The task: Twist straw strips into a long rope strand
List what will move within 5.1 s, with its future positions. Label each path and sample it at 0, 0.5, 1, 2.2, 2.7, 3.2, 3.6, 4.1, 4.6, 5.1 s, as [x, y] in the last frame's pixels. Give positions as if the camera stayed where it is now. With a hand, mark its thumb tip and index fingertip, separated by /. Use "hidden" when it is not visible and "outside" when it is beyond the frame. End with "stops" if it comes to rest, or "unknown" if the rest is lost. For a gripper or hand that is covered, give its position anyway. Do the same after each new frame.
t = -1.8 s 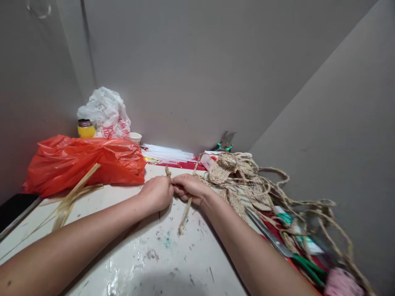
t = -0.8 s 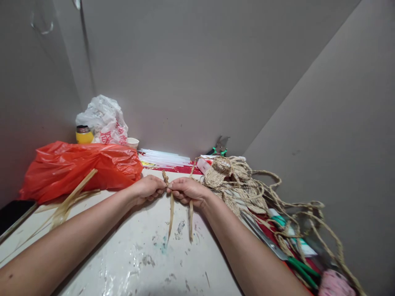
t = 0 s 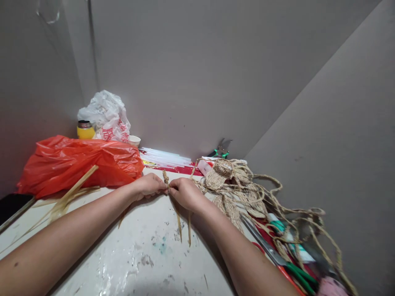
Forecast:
left hand: [171, 187]/[166, 193] [169, 189]/[163, 191] [169, 186]/[158, 185] [169, 195]/[170, 199] [165, 186]/[163, 191] [166, 186]/[161, 191] [167, 192]/[162, 195] [169, 189]/[164, 194] [167, 189]/[160, 191] [169, 189]/[159, 187]
right hand: [170, 190]/[166, 194] [171, 192]/[170, 202] [167, 192]/[174, 205] [165, 188]/[168, 192] [165, 191]/[172, 191] [166, 191]/[172, 194] [169, 196]/[171, 198] [166, 193]/[170, 198] [166, 199]/[165, 206] [167, 180]/[168, 189]

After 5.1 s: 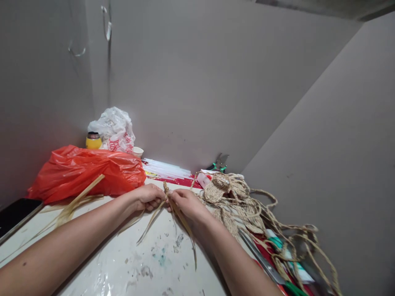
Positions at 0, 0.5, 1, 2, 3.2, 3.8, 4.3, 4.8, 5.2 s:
left hand: [170, 200]/[161, 197] [166, 204]/[160, 205] [168, 211]/[170, 212] [167, 201]/[165, 207] [172, 202]/[162, 202] [172, 200]/[164, 200] [163, 203]/[160, 207] [170, 231]/[167, 230] [169, 197]/[170, 201]
right hand: [169, 191]/[169, 200] [166, 201]/[170, 205] [165, 202]/[171, 206] [167, 205]/[173, 211] [165, 219]/[168, 226] [166, 194]/[167, 206] [165, 201]/[168, 206] [165, 202]/[173, 204] [167, 199]/[170, 204]

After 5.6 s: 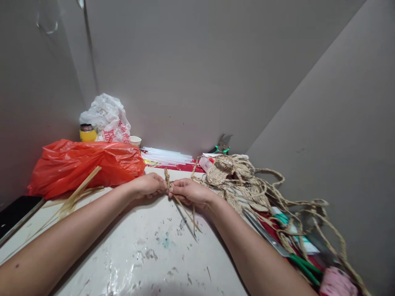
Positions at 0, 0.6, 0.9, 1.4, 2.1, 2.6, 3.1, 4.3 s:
left hand: [170, 190]/[165, 193] [171, 191]/[167, 195] [171, 191]/[169, 197] [171, 190]/[165, 193] [170, 195]/[167, 197] [165, 195]/[159, 199] unknown
right hand: [168, 190]/[171, 196] [173, 195]/[178, 199] [171, 193]/[172, 201] [170, 196]/[178, 208] [167, 191]/[173, 200] [166, 192]/[169, 198] [166, 192]/[175, 193] [166, 193]/[171, 199]

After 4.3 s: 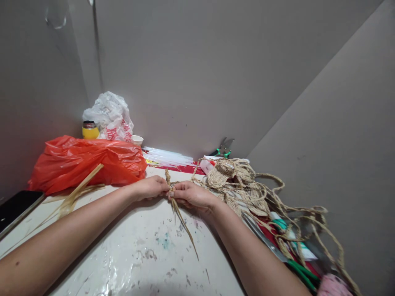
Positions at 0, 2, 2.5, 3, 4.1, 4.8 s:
twisted straw rope strand: [169, 183] [169, 208] hidden hidden [168, 180] [167, 180]
flat pale straw strip: [79, 190] [79, 190] [84, 214] [161, 222] [159, 239] [154, 240]
left hand: [172, 189]/[167, 194] [182, 174]/[182, 175] unknown
right hand: [167, 193]/[172, 199] [135, 184]/[132, 180] [126, 197]/[120, 198] [168, 171]/[166, 171] [165, 197]/[171, 202] [163, 197]/[167, 205]

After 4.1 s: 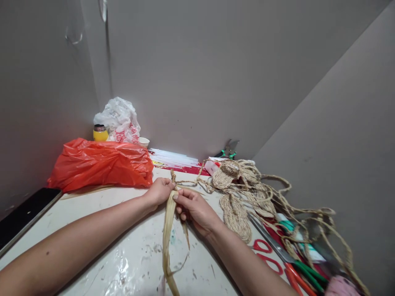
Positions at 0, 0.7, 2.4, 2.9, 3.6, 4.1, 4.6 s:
flat pale straw strip: [167, 234] [162, 235] [169, 206] [125, 160] [116, 194] stops
right hand: [172, 196]/[177, 201] [170, 196]/[174, 204] [173, 214]/[174, 219] [129, 171]/[129, 176] [189, 181]/[191, 181] [183, 191]/[184, 193] [181, 188]/[182, 188]

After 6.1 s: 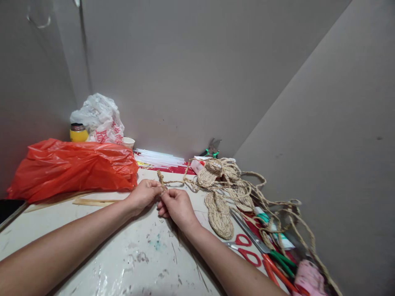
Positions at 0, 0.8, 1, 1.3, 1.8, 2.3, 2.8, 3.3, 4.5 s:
left hand: [167, 192]/[165, 195] [163, 188]/[161, 185] [164, 191]/[162, 187] [162, 190]/[161, 189] [161, 192]/[164, 193] [166, 196]/[166, 192] [166, 191]/[164, 198] [163, 192]/[162, 199] [166, 195]/[160, 198]
right hand: [158, 193]/[160, 201] [160, 188]/[163, 196] [160, 189]/[164, 199] [161, 190]/[163, 196] [161, 188]/[168, 195] [163, 192]/[169, 195] [165, 193]/[166, 198] [164, 194]/[165, 202] [160, 212]/[164, 224]

